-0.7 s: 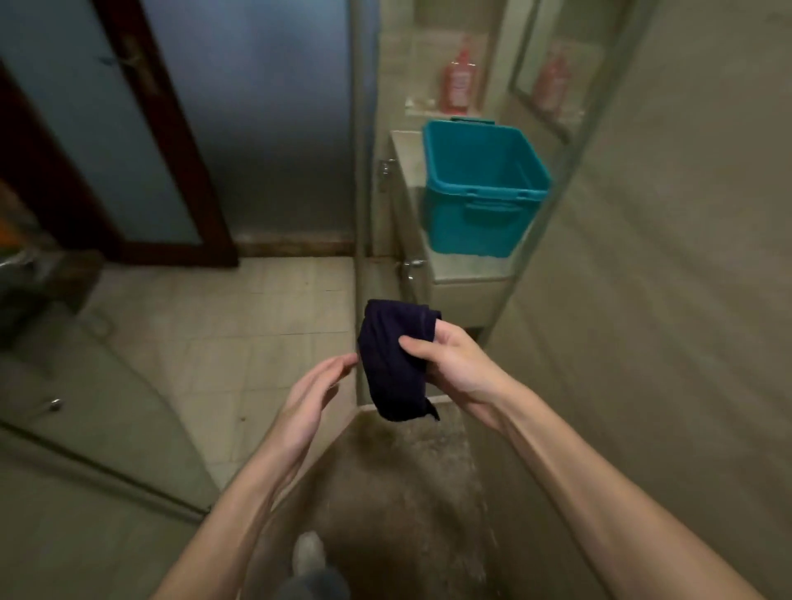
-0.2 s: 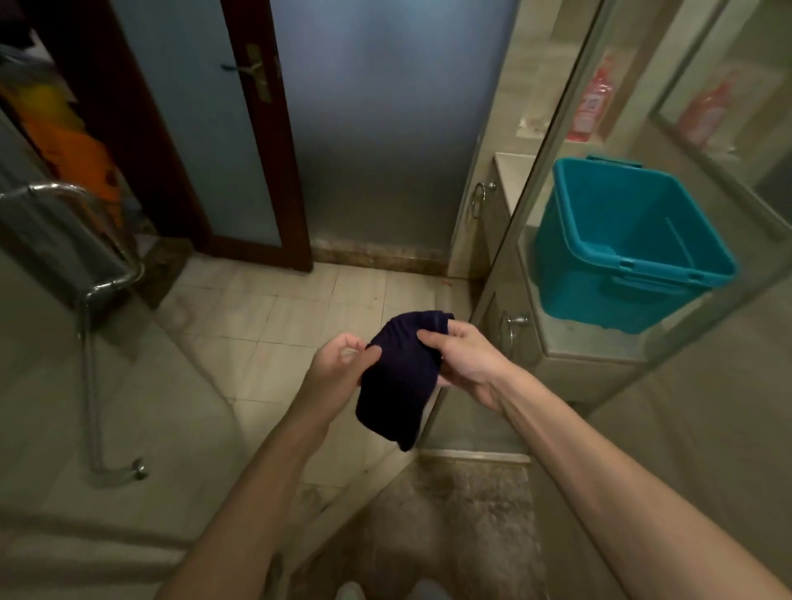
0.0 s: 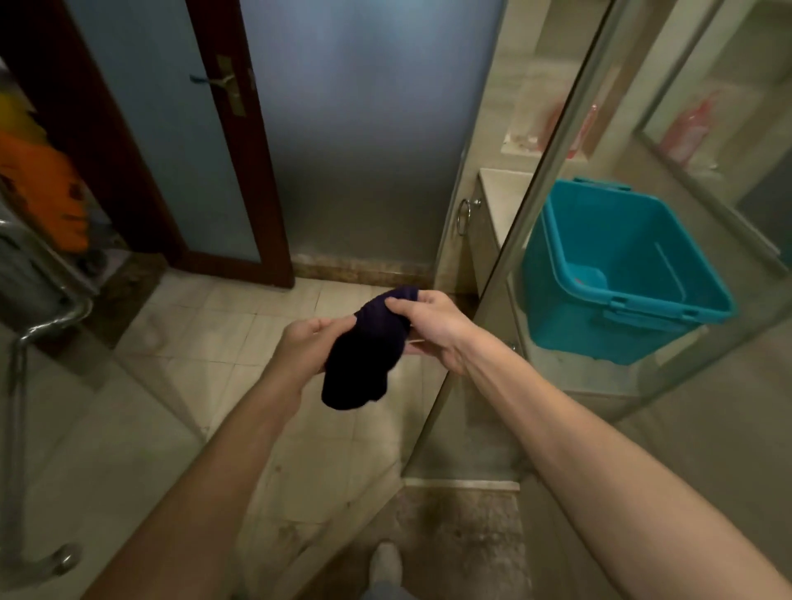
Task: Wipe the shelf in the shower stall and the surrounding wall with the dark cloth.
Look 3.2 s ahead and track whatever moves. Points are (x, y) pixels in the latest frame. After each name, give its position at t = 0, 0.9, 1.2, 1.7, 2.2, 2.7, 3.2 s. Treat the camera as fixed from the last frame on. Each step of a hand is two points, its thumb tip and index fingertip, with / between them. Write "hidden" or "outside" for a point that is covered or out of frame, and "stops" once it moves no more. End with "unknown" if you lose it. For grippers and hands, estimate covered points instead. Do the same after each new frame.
dark navy cloth: (366, 350) (329, 198) (354, 156) (452, 141) (508, 178) (512, 201) (512, 213)
left hand: (355, 316)/(357, 328) (329, 170)/(329, 171) (347, 145)/(352, 140) (454, 129)/(454, 134) (500, 175)/(509, 178) (512, 195)/(514, 197) (501, 204)/(508, 210)
right hand: (389, 301)/(380, 303) (345, 179)/(360, 181) (358, 152)/(367, 140) (463, 137)/(464, 138) (527, 177)/(526, 180) (515, 210)/(516, 211) (500, 216)/(509, 224)

